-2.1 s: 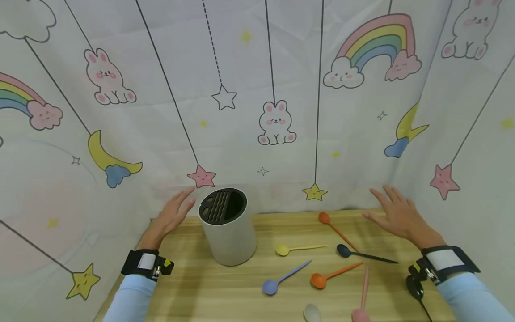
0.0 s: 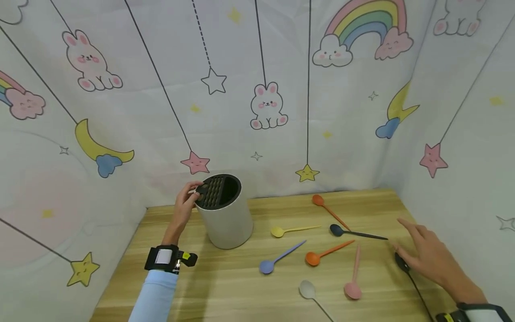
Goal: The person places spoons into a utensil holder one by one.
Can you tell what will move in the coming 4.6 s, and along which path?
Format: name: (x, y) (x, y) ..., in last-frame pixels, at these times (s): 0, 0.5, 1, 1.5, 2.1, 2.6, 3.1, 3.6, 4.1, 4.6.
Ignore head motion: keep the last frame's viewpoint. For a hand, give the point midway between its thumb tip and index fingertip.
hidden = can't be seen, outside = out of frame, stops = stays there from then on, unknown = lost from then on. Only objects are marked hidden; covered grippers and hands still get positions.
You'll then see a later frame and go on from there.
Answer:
black spoon: (415, 286) (415, 286) (415, 286) (415, 287) (416, 287) (422, 277) (413, 255) (394, 224) (376, 199) (349, 172)
right hand: (388, 231) (394, 253) (401, 271) (403, 270) (403, 277) (406, 267) (400, 238) (387, 210) (373, 189) (347, 165)

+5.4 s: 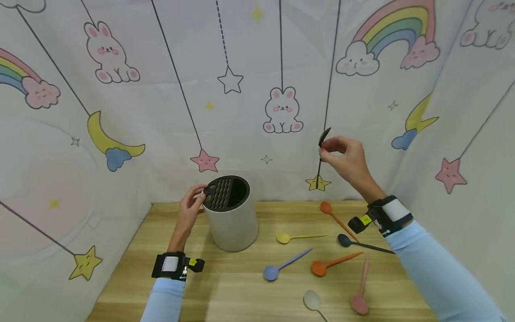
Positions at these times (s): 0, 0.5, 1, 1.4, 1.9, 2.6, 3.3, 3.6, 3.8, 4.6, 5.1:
black spoon: (320, 158) (296, 154) (263, 149) (246, 154) (244, 164) (244, 171) (242, 176) (242, 176) (230, 178) stops
right hand: (315, 150) (292, 146) (260, 141) (242, 146) (239, 156) (239, 169) (238, 178) (238, 179) (242, 178) (283, 182) (306, 193)

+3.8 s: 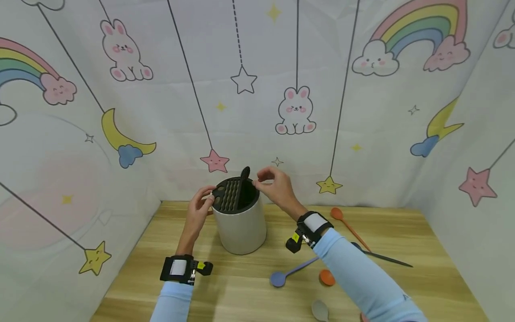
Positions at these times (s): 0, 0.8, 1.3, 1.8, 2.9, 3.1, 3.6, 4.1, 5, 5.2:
orange spoon: (350, 229) (350, 229) (350, 229) (350, 229) (347, 225) (347, 223) (346, 223) (348, 214) (344, 198) (340, 196)
right hand: (252, 179) (294, 184) (317, 196) (334, 206) (339, 221) (337, 221) (338, 222) (337, 208) (332, 189) (328, 185)

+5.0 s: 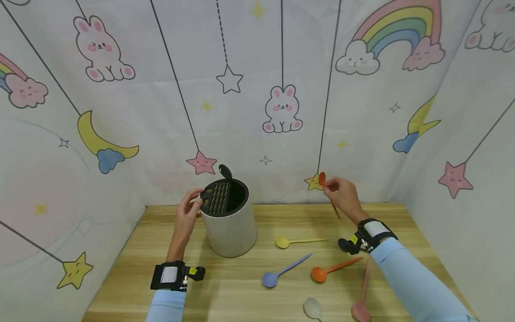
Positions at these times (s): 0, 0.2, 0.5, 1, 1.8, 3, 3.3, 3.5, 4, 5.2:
orange spoon: (329, 195) (326, 191) (322, 187) (310, 178) (288, 163) (248, 162) (243, 167) (241, 172) (240, 177) (238, 178)
right hand: (319, 187) (316, 183) (313, 179) (303, 171) (283, 157) (243, 156) (239, 161) (236, 165) (236, 173) (235, 178)

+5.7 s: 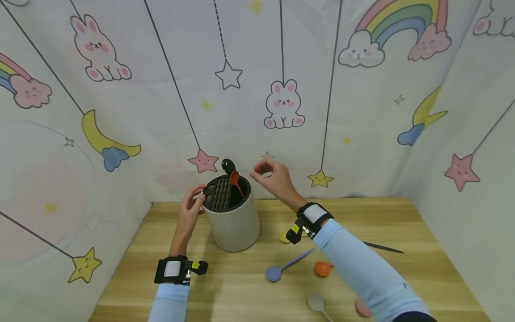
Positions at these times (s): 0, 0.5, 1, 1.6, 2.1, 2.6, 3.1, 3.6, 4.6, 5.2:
dark navy spoon: (373, 245) (373, 245) (373, 245) (373, 245) (373, 245) (373, 245) (351, 239) (353, 244) (347, 234) (330, 226)
right hand: (250, 173) (281, 181) (307, 190) (330, 206) (342, 225) (346, 236) (350, 240) (351, 242) (348, 227) (337, 212)

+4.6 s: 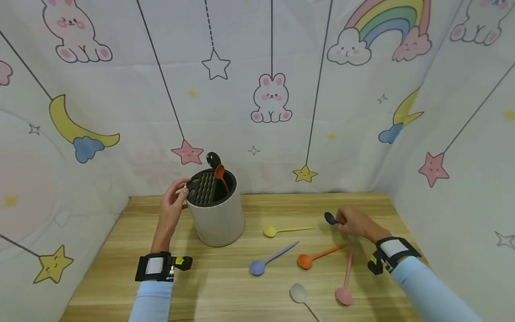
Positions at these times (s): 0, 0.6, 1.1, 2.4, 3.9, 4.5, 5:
dark navy spoon: (349, 228) (337, 216) (325, 207) (298, 176) (243, 155) (230, 158) (229, 164)
right hand: (331, 222) (322, 207) (312, 197) (285, 168) (237, 149) (226, 153) (224, 158)

